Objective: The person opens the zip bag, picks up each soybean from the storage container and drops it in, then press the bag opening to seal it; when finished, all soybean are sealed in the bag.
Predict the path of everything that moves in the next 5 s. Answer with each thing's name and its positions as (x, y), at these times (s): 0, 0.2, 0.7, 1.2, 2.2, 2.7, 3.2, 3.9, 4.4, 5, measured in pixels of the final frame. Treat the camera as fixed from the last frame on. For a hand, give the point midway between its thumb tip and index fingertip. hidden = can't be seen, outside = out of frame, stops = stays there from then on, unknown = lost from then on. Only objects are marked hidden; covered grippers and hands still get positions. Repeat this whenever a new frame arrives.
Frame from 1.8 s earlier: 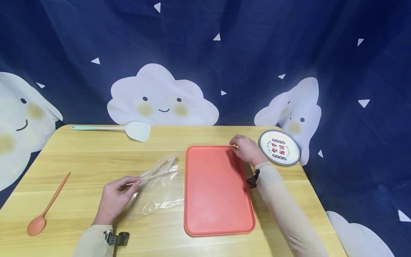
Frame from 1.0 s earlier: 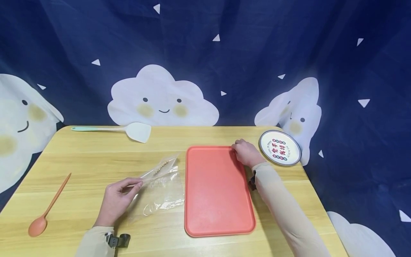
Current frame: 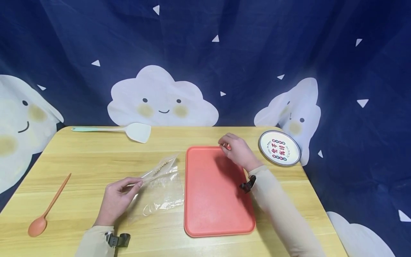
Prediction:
small yellow soybean: (220, 146) (207, 147) (168, 163) hidden hidden hidden hidden hidden hidden hidden
small yellow soybean: hidden hidden hidden hidden hidden hidden (230, 150) (181, 156) (161, 167) hidden
right hand: (218, 145) (205, 148) (166, 164) (164, 166) (234, 153) (234, 153) (228, 151) (179, 158) (159, 168) (172, 158)

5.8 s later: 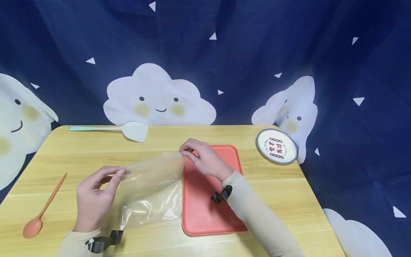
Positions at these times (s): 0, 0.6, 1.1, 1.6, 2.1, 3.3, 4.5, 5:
clear plastic zip bag: (152, 191) (175, 170) (184, 178) (184, 180) (183, 182) (185, 179) (184, 175) (179, 175)
left hand: (121, 172) (135, 159) (170, 158) (173, 160) (173, 166) (160, 166) (149, 161) (139, 162)
right hand: (178, 154) (206, 137) (179, 155) (178, 160) (176, 165) (202, 160) (217, 157) (212, 155)

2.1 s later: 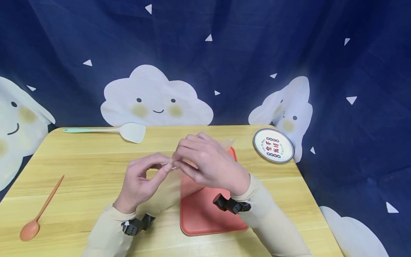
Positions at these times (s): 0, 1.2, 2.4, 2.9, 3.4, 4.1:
clear plastic zip bag: (180, 181) (182, 178) (182, 175) (176, 174) (148, 191) (150, 190)
left hand: (170, 165) (157, 166) (146, 161) (136, 162) (118, 154) (128, 153)
right hand: (173, 164) (199, 159) (214, 157) (209, 154) (180, 150) (174, 152)

